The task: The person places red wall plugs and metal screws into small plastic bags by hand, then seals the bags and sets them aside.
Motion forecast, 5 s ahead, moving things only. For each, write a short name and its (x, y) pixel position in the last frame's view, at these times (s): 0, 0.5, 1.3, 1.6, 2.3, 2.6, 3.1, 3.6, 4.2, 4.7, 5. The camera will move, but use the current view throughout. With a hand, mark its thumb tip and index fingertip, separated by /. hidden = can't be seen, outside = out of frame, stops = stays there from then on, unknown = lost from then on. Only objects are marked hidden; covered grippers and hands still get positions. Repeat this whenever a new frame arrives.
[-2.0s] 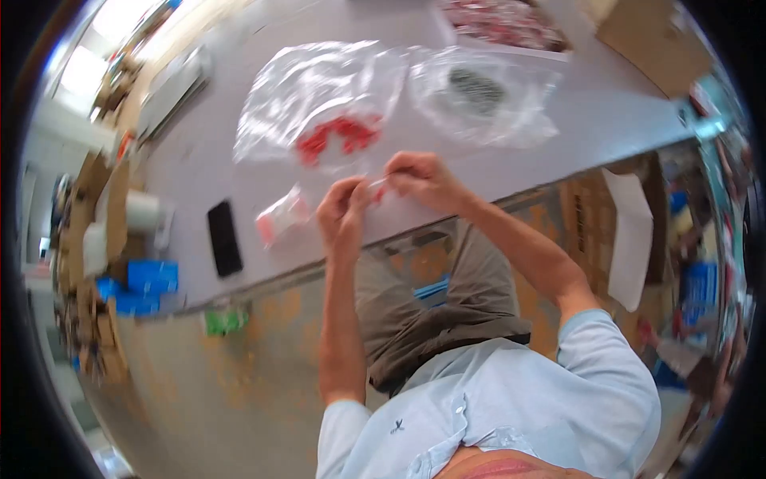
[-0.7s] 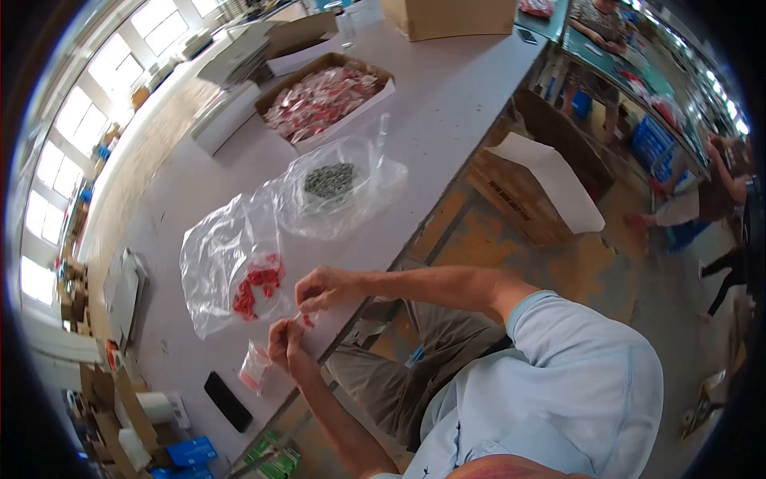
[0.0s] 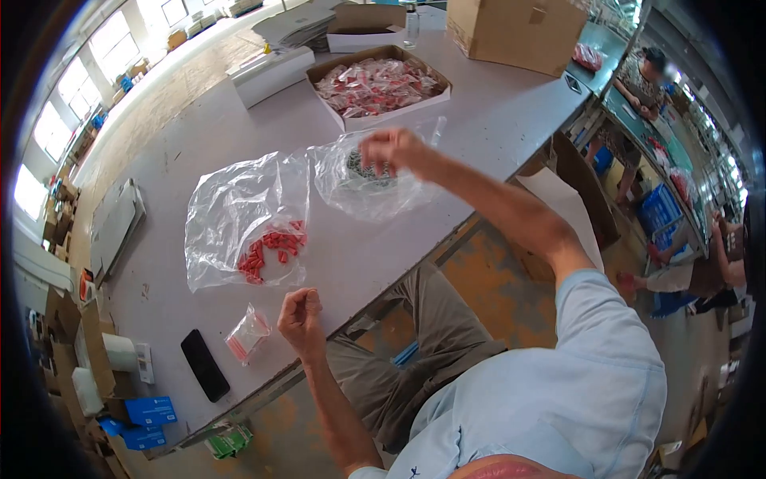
small clear zip bag: hidden hidden hidden (252, 319) (289, 293) (330, 279) (339, 246) (357, 246) (357, 255) (338, 262) (340, 266)
left hand: (313, 291)/(312, 293) (317, 324)/(312, 323) (248, 352)/(243, 348) (243, 352)/(237, 349) (259, 341)/(258, 335) (316, 290)/(315, 286) (330, 258)/(329, 261) (354, 252)/(349, 256) (354, 266)/(353, 265) (344, 274)/(341, 273) (345, 272)/(342, 273)
right hand: (365, 147)/(359, 149) (330, 289)/(324, 289) (256, 322)/(259, 316) (251, 315)/(256, 314) (307, 281)/(308, 282) (349, 267)/(351, 268) (364, 246)/(366, 244) (361, 243)/(363, 239) (360, 257)/(363, 258) (345, 265)/(346, 267) (344, 268)/(348, 270)

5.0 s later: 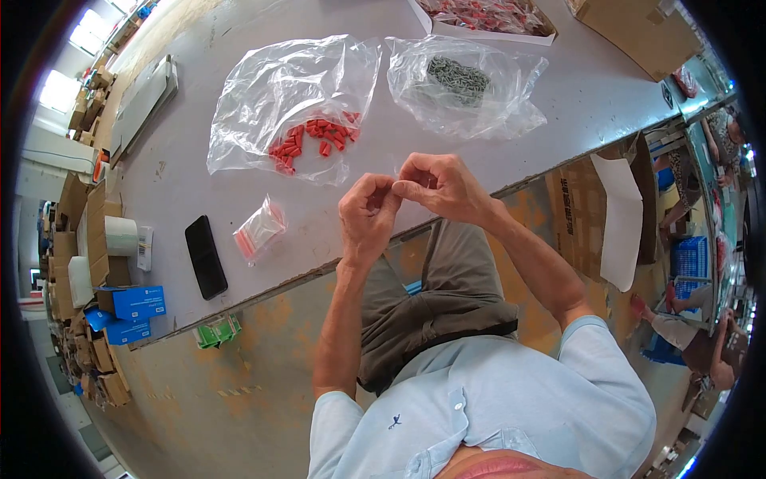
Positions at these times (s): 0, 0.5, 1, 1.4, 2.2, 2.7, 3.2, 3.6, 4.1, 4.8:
small clear zip bag: (395, 177) (402, 177) (411, 179) (411, 180) (410, 190) (415, 186) (417, 179) (416, 179) (401, 174) (399, 176)
left hand: (398, 186)/(394, 186) (399, 185)/(396, 188) (404, 187)/(402, 185) (407, 182)/(407, 185) (405, 198)/(407, 196) (402, 189)/(402, 191) (396, 183)/(391, 179) (417, 198)/(420, 187) (395, 189)/(394, 181) (392, 192)/(391, 186)
right hand: (401, 182)/(404, 184) (410, 179)/(410, 177) (413, 181)/(415, 188) (419, 182)/(420, 181) (418, 193)/(421, 192) (422, 196)/(423, 193) (430, 182)/(431, 186) (431, 182)/(432, 186) (465, 90)/(463, 87) (451, 77)/(451, 73)

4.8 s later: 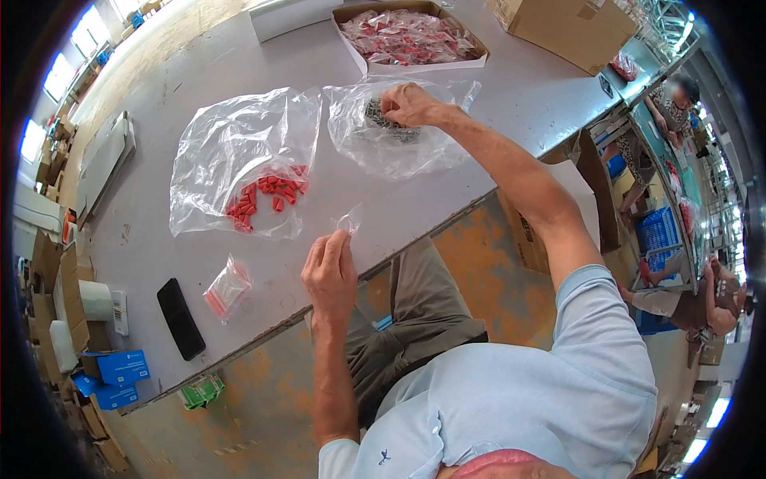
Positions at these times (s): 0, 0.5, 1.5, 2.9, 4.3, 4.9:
small clear zip bag: (348, 223) (348, 222) (345, 222) (339, 222) (293, 241) (302, 249)
small metal screws: (383, 114) (393, 106) (348, 214) hidden hidden hidden
red wall plugs: hidden hidden hidden hidden (269, 205) (296, 243)
left hand: (344, 238)/(342, 233) (343, 239)/(344, 232) (342, 237)/(343, 227) (336, 235)/(335, 228) (298, 257)/(294, 250) (304, 259)/(300, 249)
right hand: (388, 117)/(388, 113) (397, 109)/(394, 105) (361, 216)/(354, 211) (386, 131)/(389, 129) (275, 211)/(275, 206) (294, 238)/(296, 235)

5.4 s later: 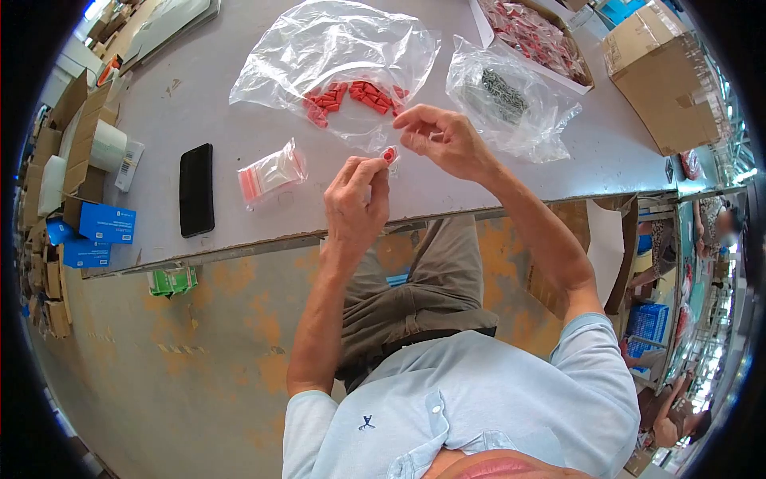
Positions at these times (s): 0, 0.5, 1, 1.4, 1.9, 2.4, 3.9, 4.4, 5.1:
small clear zip bag: (390, 162) (405, 170) (432, 170) (434, 163) (435, 167) (437, 168) (433, 168) stops
red wall plugs: (389, 154) (411, 167) (435, 181) (439, 169) (434, 175) stops
left hand: (381, 171)/(384, 161) (397, 182)/(407, 171) (412, 165)/(417, 145) (419, 166)/(410, 142) (428, 158)/(428, 152) (433, 158)/(430, 152) (434, 157)/(432, 150) (431, 161)/(429, 158) (427, 159)/(426, 158)
right hand: (401, 134)/(398, 126) (409, 164)/(410, 158) (438, 158)/(436, 154) (448, 158)/(446, 156) (445, 154)/(441, 153) (445, 151)/(440, 150) (444, 158)/(439, 157) stops

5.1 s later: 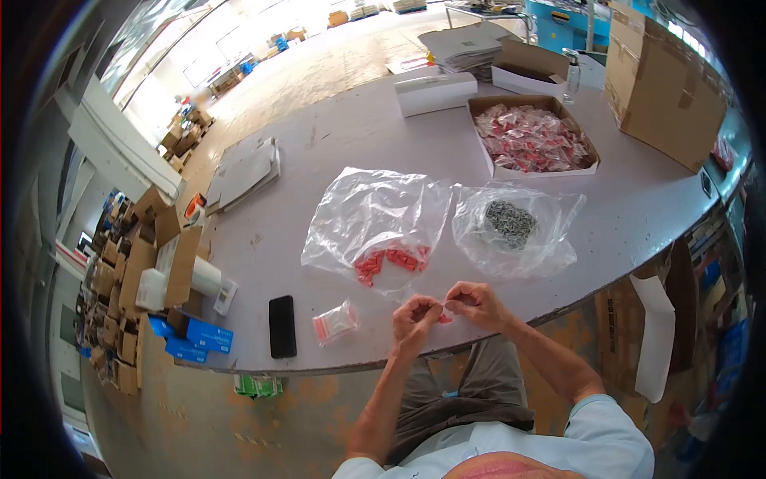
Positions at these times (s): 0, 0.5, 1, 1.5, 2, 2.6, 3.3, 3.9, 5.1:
small clear zip bag: (443, 314) (444, 308) (447, 307) (444, 312) (446, 314) (450, 313) (506, 150) hidden hidden
red wall plugs: (444, 319) (446, 313) (448, 313) (446, 317) (446, 319) (453, 317) (499, 150) hidden hidden
left hand: (439, 306)/(439, 305) (435, 305)/(434, 302) (435, 306)/(433, 301) (440, 305)/(439, 302) (439, 307)/(437, 307) (436, 308)/(435, 309) (438, 309)/(436, 303) (379, 346)/(374, 342) (330, 333)/(327, 330)
right hand: (448, 303)/(449, 301) (451, 301)/(450, 298) (452, 302)/(450, 298) (449, 305)/(447, 300) (449, 305)/(447, 301) (452, 310)/(450, 308) (519, 170)/(514, 170) (417, 310)/(413, 308) (362, 305)/(365, 304)

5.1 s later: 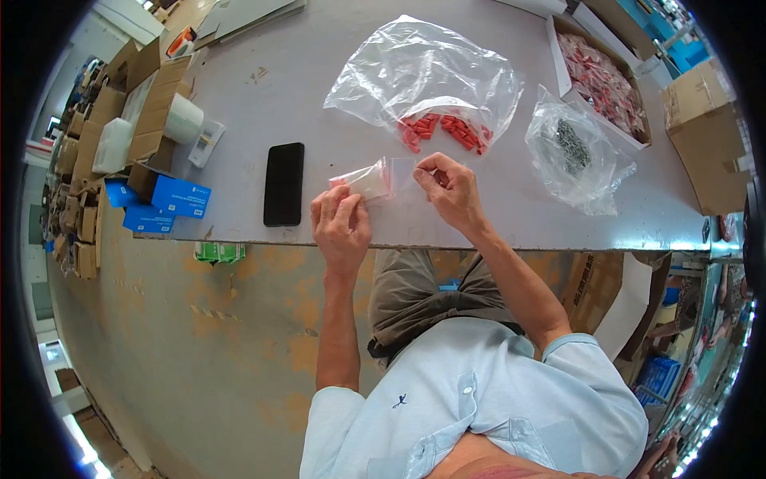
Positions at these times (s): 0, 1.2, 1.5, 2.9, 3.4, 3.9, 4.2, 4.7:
small clear zip bag: (406, 175) (470, 193) (472, 196) (474, 209) (478, 202) (481, 206) (487, 206) (499, 200)
left hand: (360, 202)/(357, 198) (464, 203)/(457, 206) (469, 209)/(461, 211) (469, 214)/(468, 215) (463, 200)/(461, 200) (475, 217)/(480, 209) (480, 218)/(483, 214) (489, 212)/(493, 207)
right hand: (417, 175)/(419, 175) (473, 203)/(478, 200) (477, 201)/(474, 204) (482, 219)/(482, 217) (493, 213)/(493, 219) (494, 211)/(491, 221) (497, 209)/(496, 215) (582, 162)/(580, 157)

